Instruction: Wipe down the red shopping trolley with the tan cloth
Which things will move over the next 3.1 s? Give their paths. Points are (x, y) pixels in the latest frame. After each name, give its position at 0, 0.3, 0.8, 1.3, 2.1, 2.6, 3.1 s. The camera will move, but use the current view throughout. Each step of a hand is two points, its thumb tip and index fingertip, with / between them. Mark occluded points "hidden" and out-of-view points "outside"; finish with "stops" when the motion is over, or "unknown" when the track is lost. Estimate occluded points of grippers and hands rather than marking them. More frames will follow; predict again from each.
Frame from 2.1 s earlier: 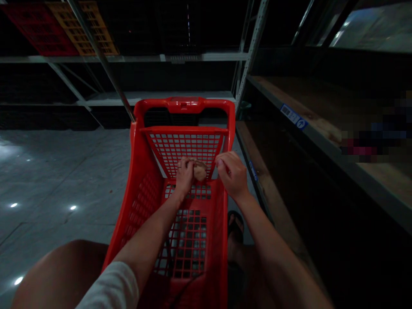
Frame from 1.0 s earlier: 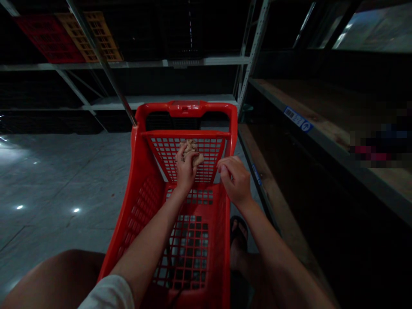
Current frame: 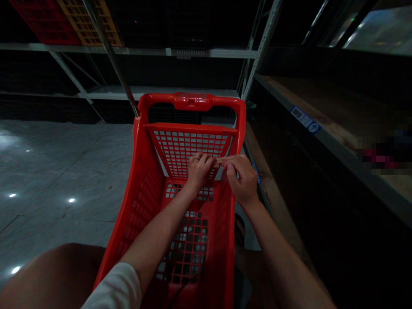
tan cloth: (215, 161) (210, 142) (206, 157) (195, 182) (183, 179) (167, 145) (169, 139)
left hand: (212, 163)/(213, 161) (204, 149)/(206, 144) (198, 158)/(201, 153) (190, 182)/(194, 179) (182, 176)/(187, 174) (166, 157)/(169, 148) (164, 146)/(165, 137)
right hand: (229, 164)/(224, 173) (227, 166)/(222, 175) (218, 175)/(216, 185) (217, 174)/(215, 183) (217, 171)/(215, 181) (217, 172)/(215, 183) (213, 175)/(214, 185)

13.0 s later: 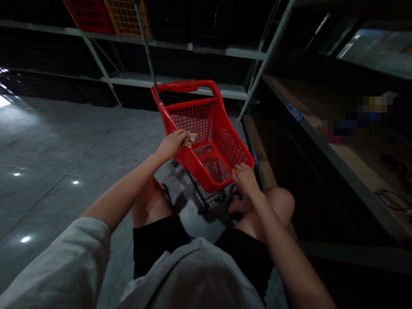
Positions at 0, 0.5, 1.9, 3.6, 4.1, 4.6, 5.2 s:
red shopping trolley: (205, 142) (207, 128) (206, 121) (206, 120) (207, 118) (204, 117) (202, 118)
tan cloth: (190, 139) (229, 145) (238, 138) (255, 131) (239, 143) (228, 144) (213, 120)
left hand: (187, 143)/(191, 140) (221, 147)/(228, 141) (193, 122)/(186, 120) (207, 126)/(202, 126) (205, 127)/(207, 123) (180, 113)/(165, 92) (178, 107)/(173, 103)
right hand: (232, 170)/(233, 175) (228, 147)/(227, 151) (242, 139)/(240, 135) (256, 136)/(261, 132) (243, 136)/(246, 137) (229, 140)/(234, 141) (209, 126)/(207, 119)

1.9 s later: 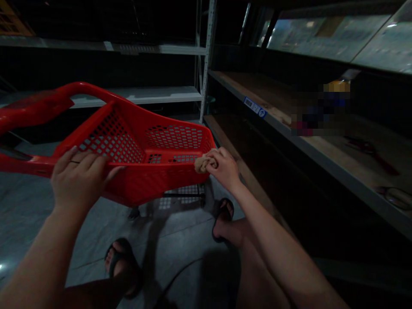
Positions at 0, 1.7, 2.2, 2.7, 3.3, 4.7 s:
red shopping trolley: (148, 154) (145, 157) (144, 155) (128, 163) (129, 162) (123, 154)
tan cloth: (205, 163) (223, 145) (208, 165) (194, 172) (156, 154) (151, 196)
left hand: (121, 167)/(109, 164) (149, 167)/(141, 167) (145, 170)/(146, 162) (62, 174)/outside (56, 161)/(43, 154) (75, 152)/(74, 152)
right hand: (209, 164)/(205, 159) (225, 150)/(229, 144) (210, 154)/(214, 154) (194, 166)/(201, 165) (154, 165)/(146, 154) (147, 196)/(150, 191)

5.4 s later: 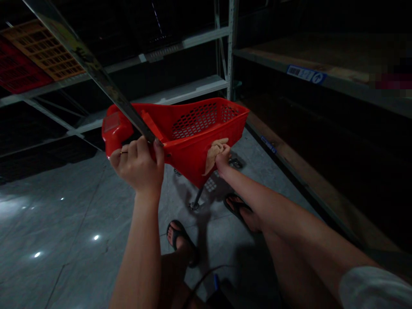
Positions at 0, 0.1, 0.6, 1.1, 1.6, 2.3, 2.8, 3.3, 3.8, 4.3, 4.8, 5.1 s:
red shopping trolley: (188, 139) (188, 139) (186, 139) (187, 143) (180, 139) (191, 165) (198, 163) (197, 175) (209, 164) (229, 165) (243, 163) (241, 164)
tan cloth: (214, 154) (212, 152) (213, 158) (207, 155) (198, 149) hidden (221, 158) (231, 161) (241, 164) (360, 134) (265, 157) (319, 148)
left hand: (157, 144)/(152, 142) (155, 144)/(152, 142) (151, 144)/(147, 141) (153, 145)/(149, 142) (156, 142)/(154, 150) (194, 175)/(191, 179) (211, 166)/(204, 167) (262, 164)/(257, 154) (169, 159)/(171, 152) (194, 158)/(187, 170) (227, 157)/(214, 168) (225, 157)/(212, 169)
right hand: (217, 151)/(220, 147) (214, 147)/(217, 146) (206, 164)/(207, 159) unknown

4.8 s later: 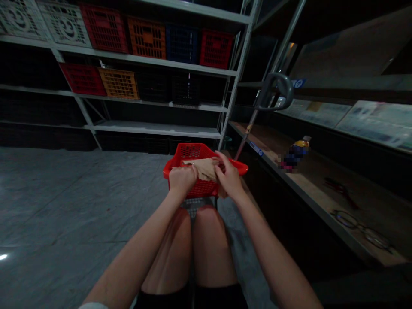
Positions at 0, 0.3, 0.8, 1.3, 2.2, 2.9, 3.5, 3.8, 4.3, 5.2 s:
red shopping trolley: (200, 173) (199, 174) (200, 171) (200, 171) (202, 172) (201, 168) (205, 166) (204, 167) (205, 167) (197, 167)
tan cloth: (205, 169) (222, 171) (235, 176) (228, 182) (222, 176) (211, 175) (225, 174) (212, 181) (237, 173) (229, 166)
left hand: (193, 166)/(187, 174) (192, 166)/(186, 174) (193, 166)/(186, 174) (192, 166)/(185, 174) (196, 166)/(191, 173) (192, 170)/(192, 177) (197, 172)/(197, 181) (194, 172)/(195, 182) (193, 171)/(194, 180) (209, 190)/(204, 179)
right hand: (215, 166)/(212, 155) (206, 172)/(200, 164) (220, 175)/(216, 164) (237, 178)/(233, 166) (228, 177)/(230, 163) (217, 178)/(214, 167) (234, 169)/(228, 161) (217, 180)/(214, 168) (245, 165)/(239, 159) (236, 165)/(231, 157)

